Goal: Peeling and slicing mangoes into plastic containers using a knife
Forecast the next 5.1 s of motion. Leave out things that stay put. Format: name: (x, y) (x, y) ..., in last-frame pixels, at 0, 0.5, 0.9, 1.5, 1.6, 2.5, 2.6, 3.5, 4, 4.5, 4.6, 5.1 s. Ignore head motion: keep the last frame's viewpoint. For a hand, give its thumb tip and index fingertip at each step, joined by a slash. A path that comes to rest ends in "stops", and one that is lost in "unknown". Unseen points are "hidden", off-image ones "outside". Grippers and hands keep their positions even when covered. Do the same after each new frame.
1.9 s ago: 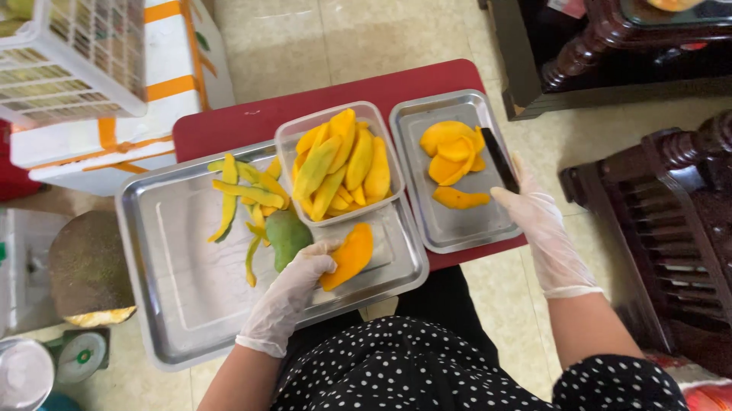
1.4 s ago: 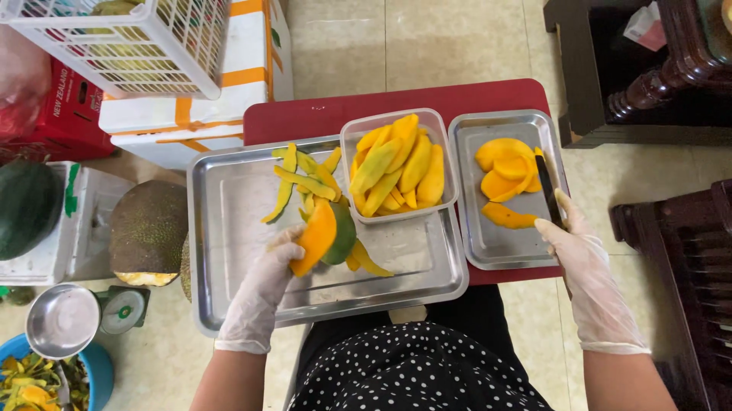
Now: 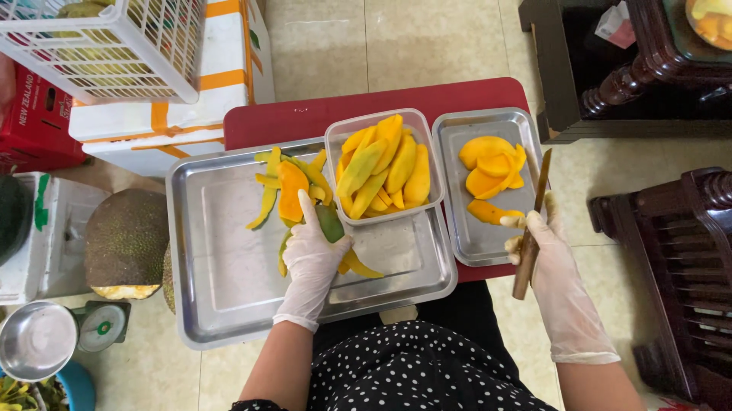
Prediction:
dark-bladed knife with wooden handle: (533, 224) (540, 224) (487, 233) (372, 275) (369, 278) (341, 266) (340, 259) (304, 271) (324, 249) (326, 270) (327, 277) (328, 279)
whole green mango: (327, 224) (306, 230) (308, 238) (312, 258) (309, 261) (309, 262) (313, 261) (298, 245) (298, 256) (284, 240) stops
left hand: (351, 241)/(299, 194) (334, 236)/(272, 199) (336, 252)/(267, 188) (336, 293)/(301, 219) (331, 295)/(296, 220) (332, 296)/(290, 217) (334, 296)/(293, 220) (272, 215)/(300, 220) (275, 206)/(297, 210) (258, 217)/(282, 221) (252, 216)/(275, 224) (247, 213)/(278, 211)
right hand: (528, 213)/(542, 192) (535, 216)/(543, 193) (481, 236)/(482, 197) (359, 290)/(348, 240) (358, 293)/(345, 244) (339, 281)/(329, 234) (330, 270)/(323, 233) (308, 287)/(293, 253) (313, 264)/(313, 225) (321, 280)/(312, 240) (320, 290)/(306, 248) (324, 295)/(309, 241)

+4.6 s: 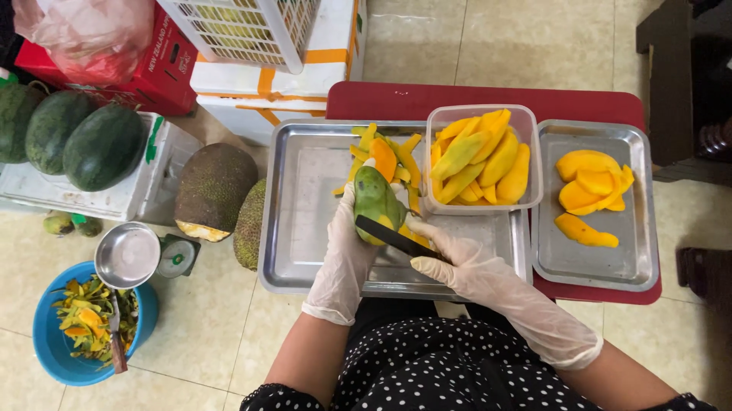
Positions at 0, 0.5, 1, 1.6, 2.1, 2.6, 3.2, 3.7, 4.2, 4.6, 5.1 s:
dark-bladed knife with wooden handle: (416, 249) (420, 251) (415, 232) (424, 224) (431, 244) (423, 227) (419, 222) (411, 219) (436, 226) (407, 244) (402, 232)
whole green mango: (376, 207) (374, 206) (385, 213) (391, 227) (380, 216) (391, 235) (388, 243) (385, 255) (374, 244) (365, 204) (368, 203)
left hand: (358, 177)/(369, 192) (355, 173)/(379, 179) (360, 178)/(391, 180) (381, 169)/(403, 183) (365, 178)/(398, 173) (383, 190)/(401, 204) (379, 207)/(397, 221) (399, 220)/(420, 240) (362, 214)/(386, 213) (336, 177)/(366, 179) (341, 177)/(368, 177)
right hand: (410, 259)/(400, 218) (414, 264)/(406, 211) (409, 244)/(402, 196) (415, 233)/(407, 183) (424, 254)/(415, 205) (417, 239)/(410, 185) (413, 240)/(407, 184) (400, 232)/(391, 194) (417, 211)/(414, 183) (398, 255)/(396, 205) (399, 244)/(397, 197)

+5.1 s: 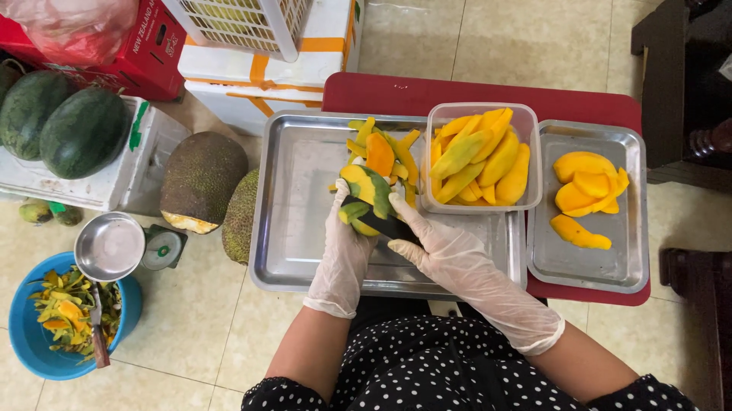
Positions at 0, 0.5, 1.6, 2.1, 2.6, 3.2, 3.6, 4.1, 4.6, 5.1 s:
dark-bladed knife with wooden handle: (400, 231) (399, 227) (406, 218) (411, 212) (400, 212) (427, 250) (431, 244) (426, 236) (416, 254) (417, 241)
whole green mango: (365, 200) (362, 199) (365, 215) (368, 225) (375, 254) (350, 234) (367, 232) (351, 221) (360, 200) (369, 202)
left hand: (338, 172)/(366, 173) (337, 160)/(358, 167) (351, 163)/(373, 169) (364, 176)/(393, 184) (378, 214)/(407, 230) (334, 206)/(358, 205) (349, 204)/(373, 205) (330, 197)/(361, 191) (335, 181)/(363, 183) (344, 181)/(366, 187)
right hand: (397, 243)/(395, 195) (390, 238)/(387, 191) (397, 228)/(391, 182) (402, 223)/(392, 182) (400, 216)/(391, 190) (415, 232)/(407, 237) (411, 238)/(421, 205) (425, 255)/(429, 196) (412, 273)/(416, 211) (414, 259)/(418, 200)

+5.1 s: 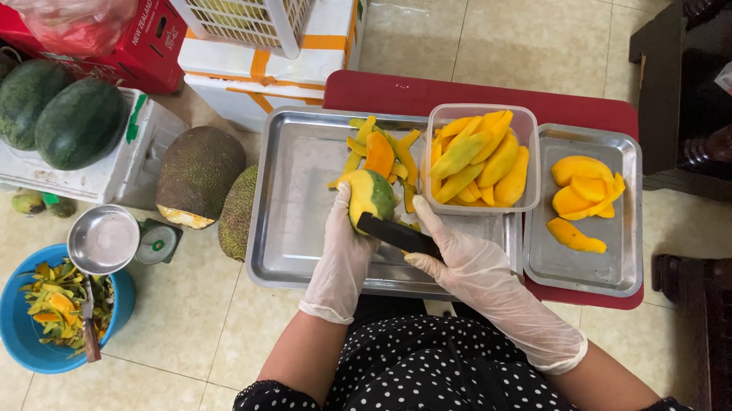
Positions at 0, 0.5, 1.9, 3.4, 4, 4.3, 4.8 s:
dark-bladed knife with wooden handle: (416, 241) (416, 233) (415, 203) (432, 259) (405, 263) (411, 253) (401, 237)
whole green mango: (369, 201) (363, 199) (387, 224) (362, 251) (361, 214) (367, 208) (372, 209)
left hand: (345, 180)/(367, 186) (344, 171)/(355, 178) (380, 191)/(398, 192) (350, 223)/(370, 229) (337, 190)/(363, 192) (345, 182)/(376, 192) (353, 171)/(375, 181)
right hand: (413, 259)/(419, 200) (410, 246)/(412, 191) (412, 214)/(406, 175) (414, 233)/(406, 228) (395, 281)/(395, 215) (406, 272)/(405, 207) (395, 255)/(393, 192)

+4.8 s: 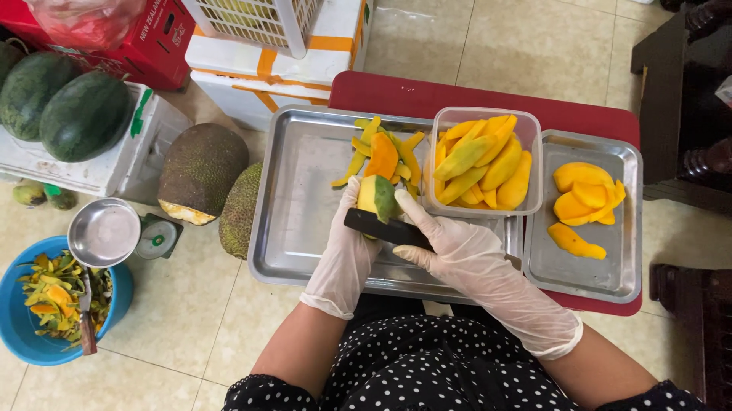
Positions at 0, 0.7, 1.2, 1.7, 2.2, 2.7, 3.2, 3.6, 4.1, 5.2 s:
dark-bladed knife with wooden handle: (405, 234) (410, 207) (415, 203) (412, 196) (435, 216) (397, 249) (404, 250) (394, 233) (404, 226) (421, 231)
whole green mango: (376, 205) (387, 210) (392, 215) (392, 220) (383, 218) (354, 211) (363, 212) (374, 213) (371, 209) (377, 258)
left hand: (359, 168)/(380, 178) (372, 169)/(366, 168) (379, 175)/(374, 168) (380, 177)/(382, 160) (366, 174)/(382, 164) (333, 182)/(358, 192) (345, 183)/(372, 198) (357, 176)/(378, 179) (352, 181)/(371, 187) (368, 233)/(390, 229)
right hand: (399, 252)/(399, 189) (404, 220)/(404, 170) (408, 214)/(407, 171) (401, 210)/(398, 173) (423, 179)/(422, 235) (389, 266)/(392, 208) (396, 267)/(393, 202) (388, 249)/(387, 188) (396, 243)/(404, 185) (393, 199)/(396, 191)

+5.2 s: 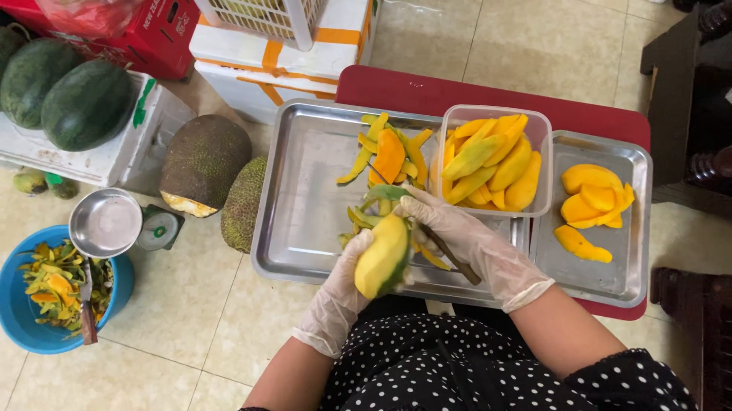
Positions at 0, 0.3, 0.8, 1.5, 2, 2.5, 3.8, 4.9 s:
dark-bladed knife with wooden handle: (428, 231) (441, 255) (413, 251) (411, 256) (399, 235) (392, 214) (392, 210) (404, 208)
whole green mango: (383, 257) (361, 237) (345, 216) (358, 216) (371, 212) (381, 217) (378, 221) (373, 235)
left hand: (375, 232)/(396, 228) (345, 211)/(377, 214) (325, 188)/(351, 195) (343, 191)/(370, 200) (368, 166)/(392, 166) (374, 181)/(395, 184) (358, 185)/(383, 181) (368, 211)/(380, 188)
right hand: (401, 197)/(403, 190) (403, 228)/(420, 205) (406, 268)/(406, 210) (409, 278)/(402, 212) (390, 256)/(392, 196) (386, 237)/(389, 183) (381, 225)/(384, 173) (406, 230)/(398, 178)

